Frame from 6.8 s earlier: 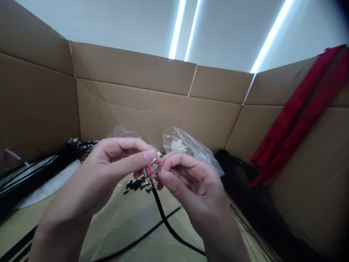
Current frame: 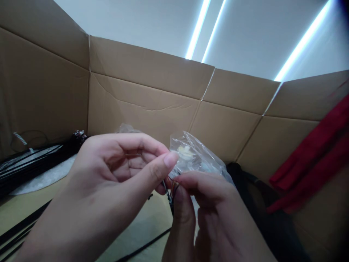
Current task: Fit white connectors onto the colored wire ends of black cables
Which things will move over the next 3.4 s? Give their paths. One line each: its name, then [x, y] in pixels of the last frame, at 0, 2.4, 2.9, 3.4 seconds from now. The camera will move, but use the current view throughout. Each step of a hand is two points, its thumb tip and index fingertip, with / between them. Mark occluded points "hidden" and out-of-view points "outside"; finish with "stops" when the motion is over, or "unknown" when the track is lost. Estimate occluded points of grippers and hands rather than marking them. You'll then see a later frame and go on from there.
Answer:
black cable with colored wire ends: [172, 206] [182, 199] [186, 198] [173, 190]
small white connector: [172, 173] [181, 173] [186, 171] [172, 170]
left hand: [182, 155]/[187, 165] [182, 167]/[185, 174] [179, 162]/[180, 187] [185, 160]/[183, 153]

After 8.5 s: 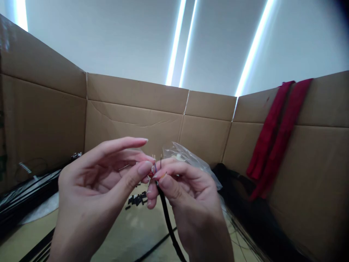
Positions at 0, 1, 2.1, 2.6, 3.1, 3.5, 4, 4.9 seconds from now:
black cable with colored wire ends: [170, 229] [176, 223] [162, 221] [159, 217] [157, 217] [157, 216] [163, 214] [138, 218]
small white connector: hidden [154, 171] [146, 182] [142, 182] hidden hidden hidden hidden
small white connector: hidden hidden hidden [151, 170] [150, 171] [150, 171] [152, 165] [155, 159]
left hand: [149, 163]/[141, 141] [156, 160]/[154, 136] [153, 165]/[147, 132] [150, 165]/[147, 137] [151, 165]/[148, 139] [150, 167]/[145, 148] [154, 162]/[135, 150] [158, 158]/[135, 154]
right hand: [155, 173]/[158, 178] [158, 160]/[162, 162] [150, 178]/[151, 191] [143, 178]/[152, 185] [142, 178]/[149, 190] [149, 176]/[149, 187] [153, 166]/[152, 172] [157, 163]/[153, 170]

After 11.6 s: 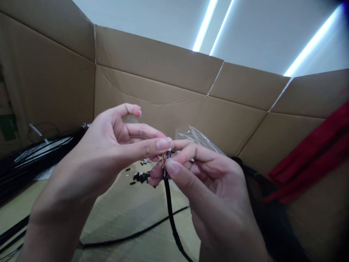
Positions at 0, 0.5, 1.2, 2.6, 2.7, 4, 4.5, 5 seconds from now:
black cable with colored wire ends: [171, 218] [171, 215] [171, 215] [173, 213] [173, 212] hidden hidden [145, 187]
left hand: [174, 149]/[147, 113] [175, 144]/[153, 108] [170, 145]/[150, 106] [178, 143]/[151, 117] [177, 142]/[149, 115] unknown
right hand: [163, 157]/[173, 175] [167, 157]/[181, 174] [160, 155]/[182, 177] [165, 150]/[172, 165] [167, 151]/[173, 164] unknown

